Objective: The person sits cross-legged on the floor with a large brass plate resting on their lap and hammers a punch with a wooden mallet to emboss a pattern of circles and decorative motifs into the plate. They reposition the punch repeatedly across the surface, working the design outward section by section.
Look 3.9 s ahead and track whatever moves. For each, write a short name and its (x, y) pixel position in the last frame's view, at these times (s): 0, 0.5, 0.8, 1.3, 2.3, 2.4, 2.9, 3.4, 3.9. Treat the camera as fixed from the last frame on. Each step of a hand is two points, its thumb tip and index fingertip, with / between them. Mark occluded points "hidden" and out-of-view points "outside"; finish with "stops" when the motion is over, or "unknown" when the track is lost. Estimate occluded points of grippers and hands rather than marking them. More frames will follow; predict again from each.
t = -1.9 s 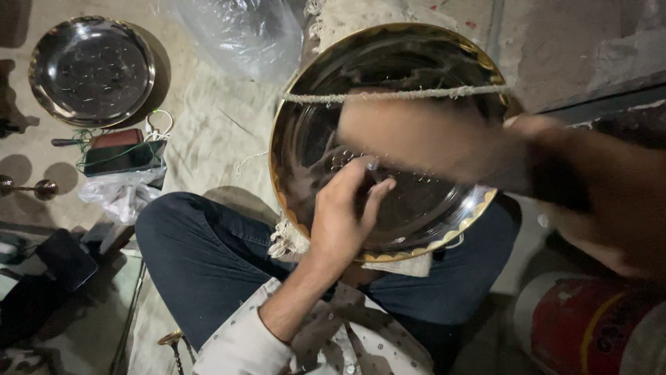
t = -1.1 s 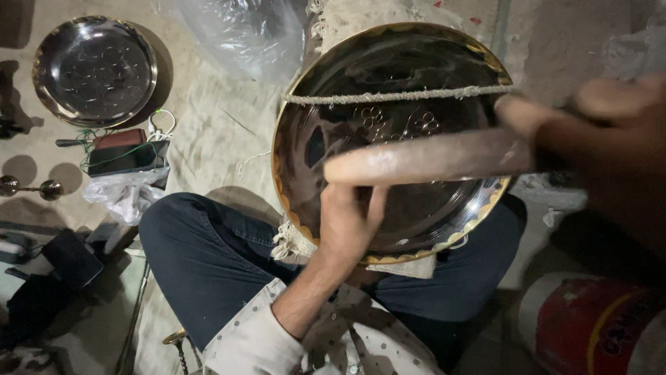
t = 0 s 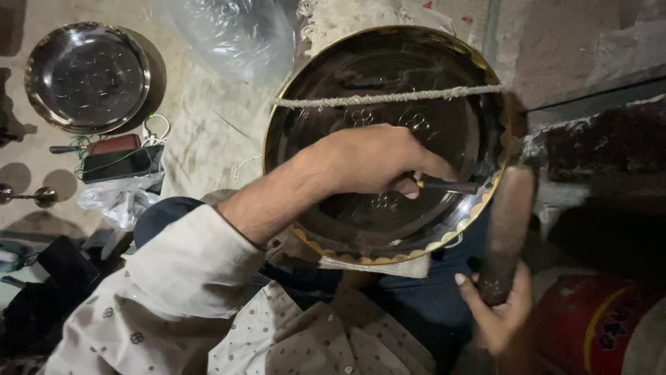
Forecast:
flat wooden mallet: (506, 237) (514, 243) (544, 210) (500, 162) (522, 201) (516, 209) (549, 223) (496, 244) (546, 234)
small metal punch: (442, 185) (442, 188) (432, 173) (408, 156) (429, 165) (428, 164) (433, 172) (439, 202) (427, 177)
left hand: (418, 200)/(461, 178) (418, 194)/(456, 179) (414, 187)/(444, 161) (406, 179)/(419, 137) (414, 185)/(434, 153) (414, 186)/(433, 153) (414, 189)/(438, 162) (415, 198)/(456, 195) (408, 190)/(435, 165)
right hand: (465, 282)/(491, 261) (472, 263)/(521, 241) (496, 251)/(537, 221) (533, 213)/(559, 160) (502, 264)/(520, 233) (500, 264)/(533, 220) (504, 259)/(537, 232) (463, 274)/(494, 257) (498, 251)/(516, 244)

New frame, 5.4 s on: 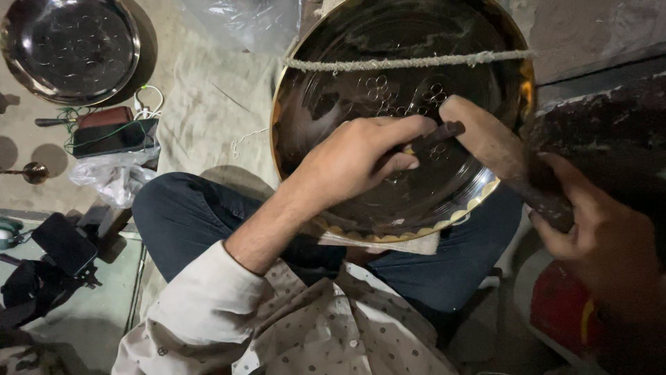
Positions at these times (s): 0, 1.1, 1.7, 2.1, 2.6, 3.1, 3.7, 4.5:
flat wooden mallet: (508, 161) (551, 213) (535, 113) (518, 134) (611, 148) (566, 201) (528, 210) (578, 130)
small metal punch: (429, 139) (440, 162) (390, 140) (375, 141) (417, 144) (431, 160) (401, 120) (421, 126)
left hand: (419, 166)/(433, 126) (419, 173)/(451, 152) (395, 163)/(391, 132) (397, 163)/(384, 132) (409, 170)/(415, 129) (417, 176)/(445, 146) (400, 152)/(405, 104) (409, 153)/(426, 108)
right hand: (535, 220)/(553, 168) (505, 236)/(541, 219) (547, 188)/(544, 146) (556, 179)/(548, 135) (545, 204)/(552, 174) (523, 232)/(556, 197) (479, 265)/(501, 252) (535, 198)/(562, 164)

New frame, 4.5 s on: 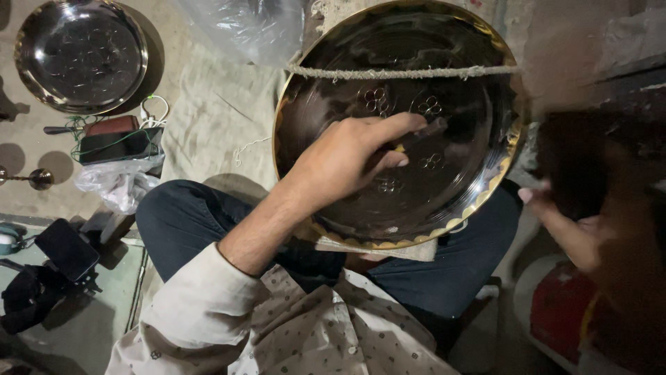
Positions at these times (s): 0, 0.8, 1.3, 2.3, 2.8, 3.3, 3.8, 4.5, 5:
flat wooden mallet: (572, 141) (519, 132) (495, 152) (488, 117) (564, 99) (523, 157) (516, 222) (614, 135) (486, 126)
small metal punch: (418, 136) (416, 143) (404, 143) (367, 145) (395, 136) (422, 149) (440, 179) (408, 134) (371, 149)
left hand: (407, 162)/(423, 119) (405, 168)/(419, 128) (400, 164)/(408, 124) (386, 159)/(366, 133) (399, 160)/(391, 120) (413, 167)/(438, 128) (416, 177)/(460, 164) (401, 161)/(406, 120) (387, 160)/(372, 129)
right hand: (531, 207)/(557, 174) (519, 192)/(542, 170) (534, 195)/(559, 170) (541, 155)/(528, 126) (554, 169)/(561, 139) (539, 210)/(569, 173) (488, 244)/(516, 231) (528, 174)/(540, 145) (537, 157)/(541, 120)

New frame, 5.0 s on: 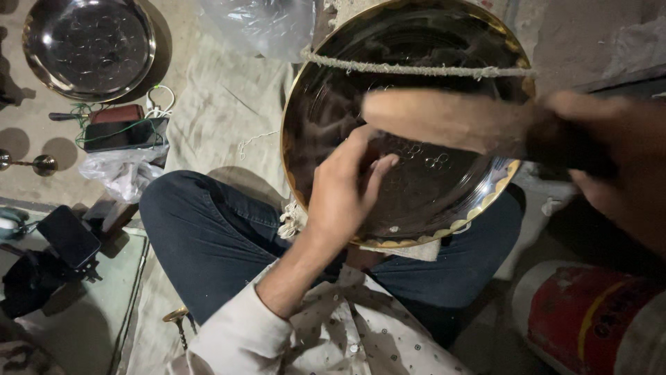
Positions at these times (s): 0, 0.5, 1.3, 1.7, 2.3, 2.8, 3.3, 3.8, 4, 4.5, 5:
flat wooden mallet: (494, 127) (516, 95) (510, 206) (514, 204) (505, 132) (506, 99) (541, 240) (430, 288) stops
small metal punch: (377, 146) (386, 140) (435, 173) (399, 131) (398, 140) (374, 144) (204, 142) (264, 122) (271, 141) (287, 108) (379, 28)
off-white rope: (416, 71) (416, 71) (416, 71) (416, 71) (416, 71) (416, 71) (416, 71) (416, 71) (416, 71) (416, 71) (468, 56)
left hand: (392, 158)/(379, 126) (397, 162)/(386, 127) (416, 177)/(451, 160) (407, 164)/(413, 119) (398, 163)/(398, 126) (387, 163)/(374, 134) (249, 146)/(207, 126) (272, 139)/(266, 113) (276, 150)/(269, 110) (287, 111)/(288, 67) (371, 28)/outside
right hand: (543, 160)/(549, 123) (548, 169)/(540, 133) (507, 240)/(548, 224) (500, 242)/(542, 214) (542, 178)/(547, 153) (551, 165)/(537, 120) (492, 285)/(533, 276) (474, 233)/(485, 208) (487, 182)/(515, 150) (490, 125)/(524, 76) (487, 132)/(511, 103)

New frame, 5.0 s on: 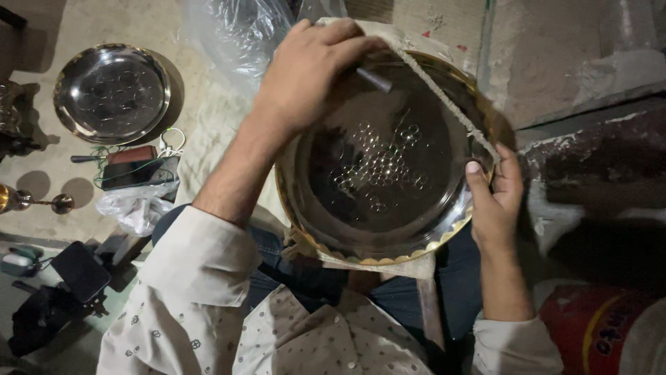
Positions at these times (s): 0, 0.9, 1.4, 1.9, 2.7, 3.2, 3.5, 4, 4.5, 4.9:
flat wooden mallet: (429, 304) (429, 304) (429, 304) (429, 304) (496, 285) (486, 269) (486, 270) (485, 270) (487, 271) (522, 220)
small metal punch: (366, 75) (241, 177) (248, 174) (267, 175) (291, 167) (292, 175) (296, 176) (292, 182) (300, 176) (318, 187)
left hand: (359, 75)/(376, 40) (246, 187)/(248, 168) (261, 190)/(258, 166) (281, 200)/(275, 161) (304, 198)/(296, 155) (317, 197)/(297, 158) (317, 195)/(292, 155) (322, 189)/(282, 160) (329, 185)/(292, 156) (342, 200)/(309, 168)
right hand: (471, 158)/(489, 132) (489, 245)/(512, 221) (462, 282)/(478, 258) (427, 315)/(445, 283) (472, 305)/(481, 294) (463, 296)/(481, 277) (463, 296)/(480, 276) (461, 294)/(478, 273) (459, 294)/(474, 277) (471, 257)/(501, 237)

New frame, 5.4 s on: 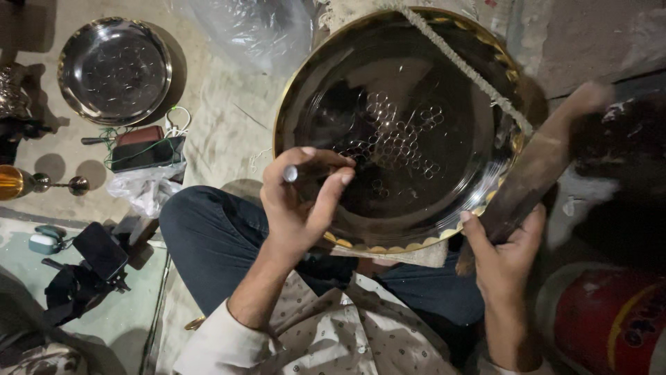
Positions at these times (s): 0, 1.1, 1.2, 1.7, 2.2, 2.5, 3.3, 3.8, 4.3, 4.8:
flat wooden mallet: (531, 177) (518, 217) (521, 218) (530, 225) (593, 162) (581, 186) (525, 231) (523, 164) (513, 169) (539, 237)
small metal punch: (308, 172) (261, 161) (264, 171) (251, 153) (290, 200) (311, 202) (415, 186) (396, 180) (381, 179) (422, 176)
left hand: (343, 178)/(310, 153) (294, 186)/(265, 147) (292, 187)/(263, 149) (272, 169)/(252, 144) (304, 213)/(285, 189) (322, 218)/(306, 185) (402, 207)/(418, 175) (399, 197)/(402, 173) (390, 193)/(384, 170) (409, 196)/(424, 168)
right hand: (468, 213)/(512, 192) (486, 228)/(501, 219) (487, 229)/(502, 221) (496, 239)/(511, 225) (510, 184)/(569, 164) (519, 207)/(568, 187) (496, 272)/(518, 255) (533, 230)/(548, 190) (554, 225)/(569, 169) (521, 288)/(543, 264)

